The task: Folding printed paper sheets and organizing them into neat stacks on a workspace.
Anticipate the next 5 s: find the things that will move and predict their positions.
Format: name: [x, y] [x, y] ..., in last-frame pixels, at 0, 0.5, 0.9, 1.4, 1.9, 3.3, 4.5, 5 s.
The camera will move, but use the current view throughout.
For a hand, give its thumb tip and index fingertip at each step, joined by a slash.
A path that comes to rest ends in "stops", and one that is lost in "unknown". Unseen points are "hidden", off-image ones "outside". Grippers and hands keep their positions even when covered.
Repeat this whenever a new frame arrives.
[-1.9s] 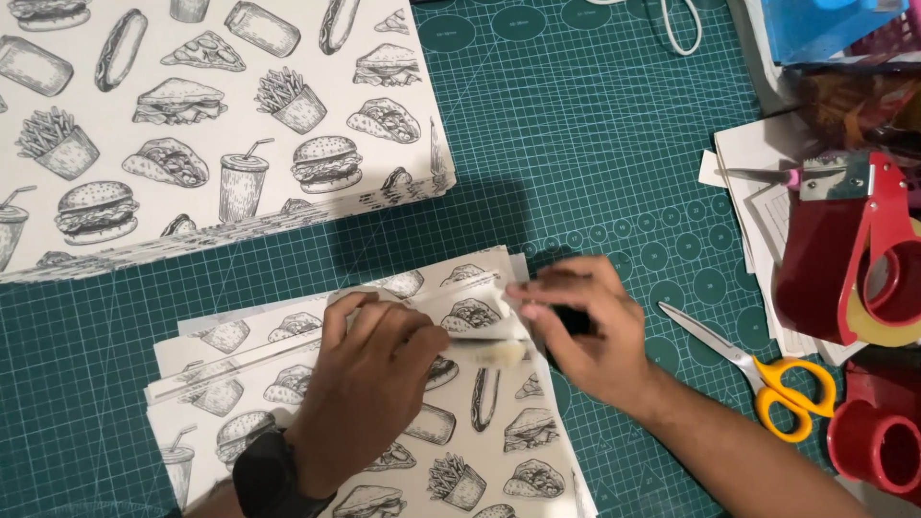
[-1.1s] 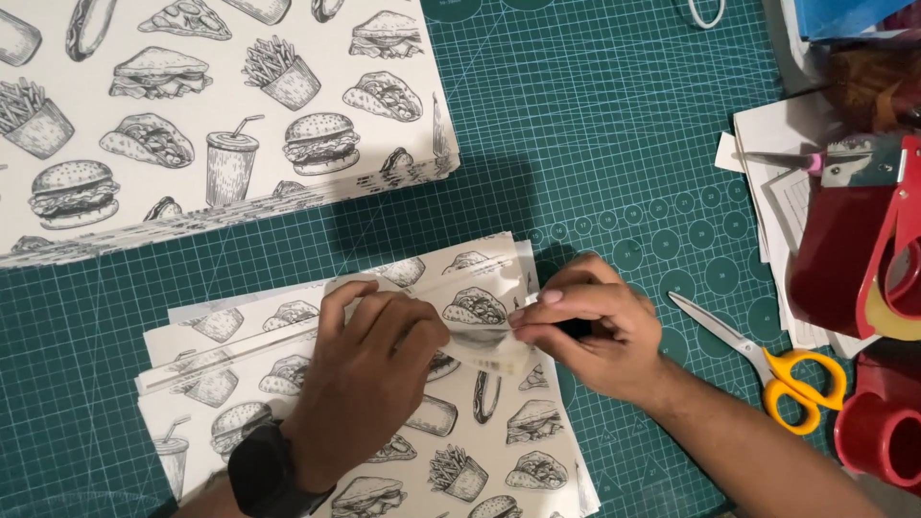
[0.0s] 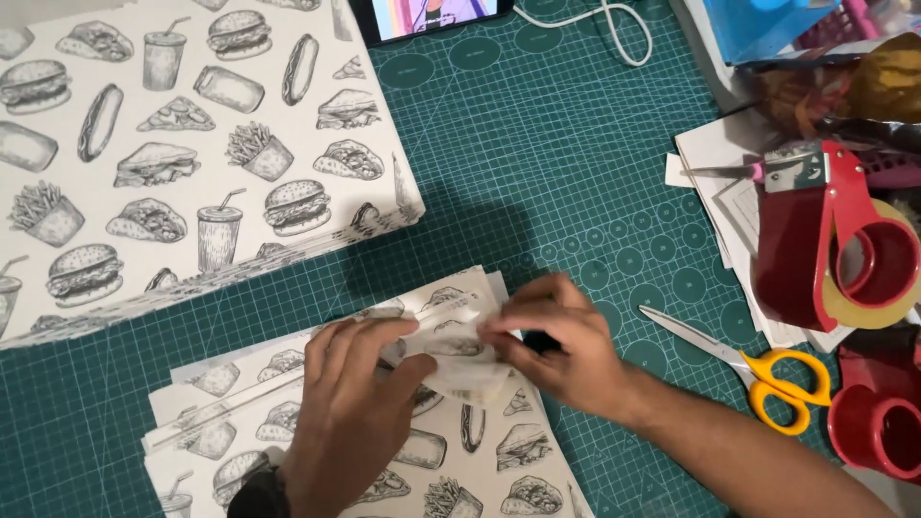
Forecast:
right hand: [488, 348]/[491, 322] [487, 338]/[487, 313] [487, 338]/[488, 303] [500, 329]/[498, 306] [497, 346]/[508, 326] [487, 343]/[490, 314] [494, 345]/[500, 322] [488, 341]/[491, 314]

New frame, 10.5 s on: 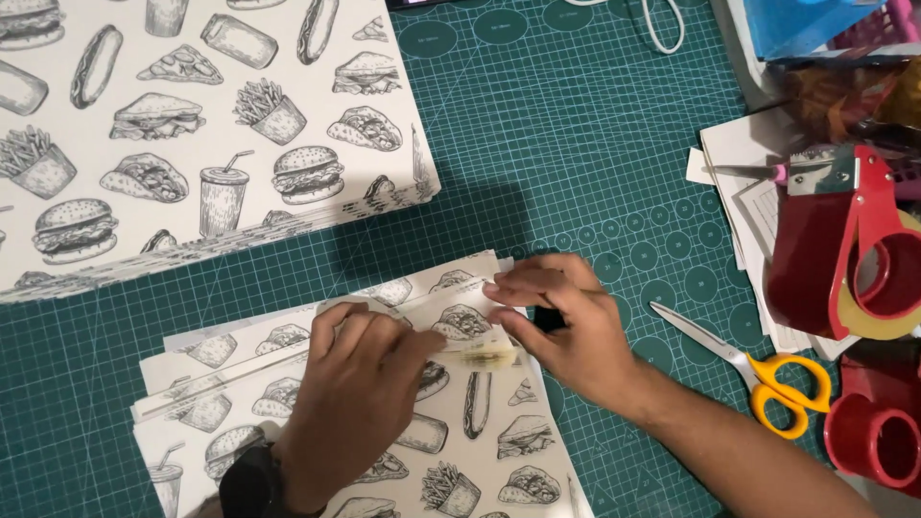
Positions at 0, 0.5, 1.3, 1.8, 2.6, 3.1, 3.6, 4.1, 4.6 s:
right hand: [496, 321]/[505, 285] [494, 323]/[499, 287] [499, 334]/[504, 306] [498, 331]/[503, 305] [495, 322]/[495, 288] [496, 318]/[496, 287] [508, 315]/[506, 294] [506, 333]/[514, 315] [499, 332]/[504, 303]

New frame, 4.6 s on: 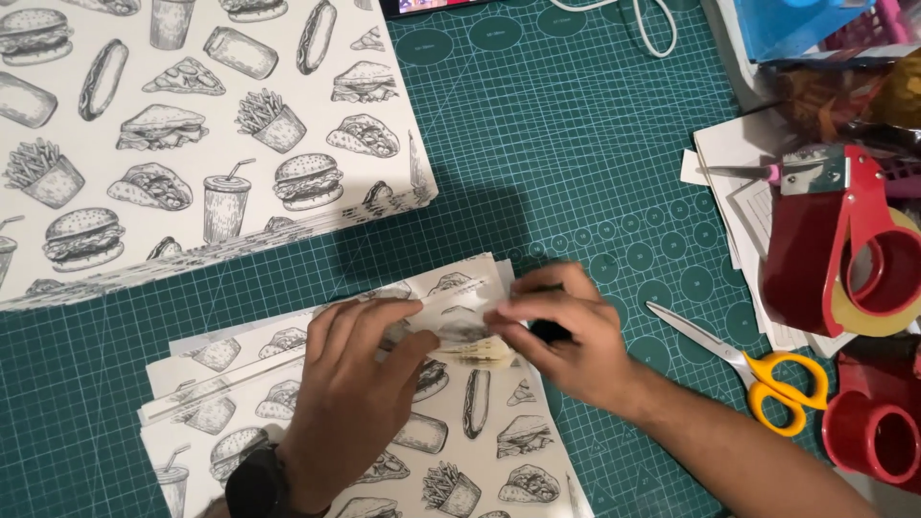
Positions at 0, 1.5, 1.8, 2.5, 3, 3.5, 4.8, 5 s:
right hand: [497, 333]/[502, 304] [494, 318]/[494, 294] [506, 325]/[512, 304] [509, 313]/[512, 291] [506, 324]/[512, 305] [499, 327]/[504, 301] [511, 318]/[515, 300] [493, 321]/[494, 292]

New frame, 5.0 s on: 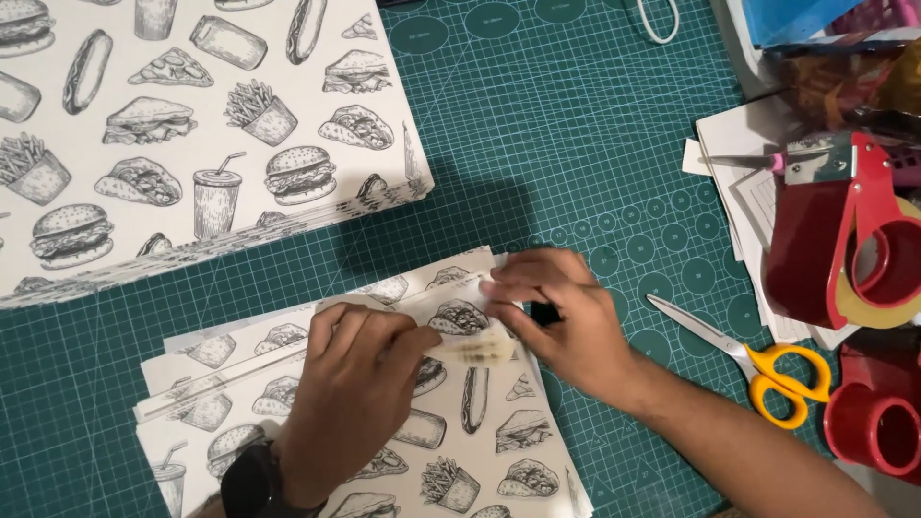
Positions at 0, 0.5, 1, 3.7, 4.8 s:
bundle of food-print paper sheets: [358, 443] [358, 445] [359, 444] [10, 494] [10, 494]
right hand: [491, 316]/[492, 287] [491, 314]/[490, 278] [492, 314]/[499, 277] [505, 322]/[507, 287] [509, 328]/[504, 289]

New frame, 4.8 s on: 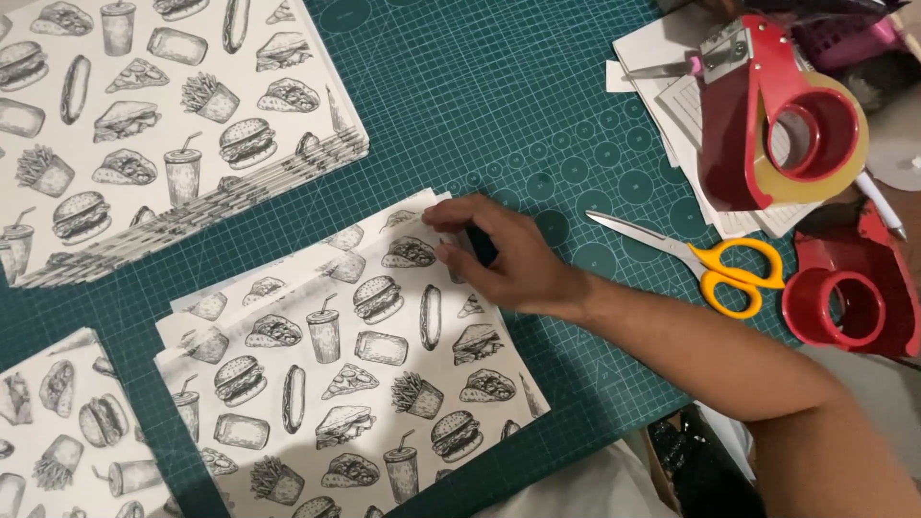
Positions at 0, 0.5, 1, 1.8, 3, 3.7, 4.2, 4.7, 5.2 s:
food-print paper sheet: [350, 377] [350, 377] [350, 377] [350, 377] [343, 372] [335, 364] stops
right hand: [438, 248]/[427, 213] [438, 245]/[426, 210] [441, 243]/[427, 210] [442, 236]/[431, 203] [442, 251]/[435, 218] [451, 258]/[441, 231] [451, 258]/[442, 223] [454, 251]/[447, 209] [453, 249]/[444, 207]

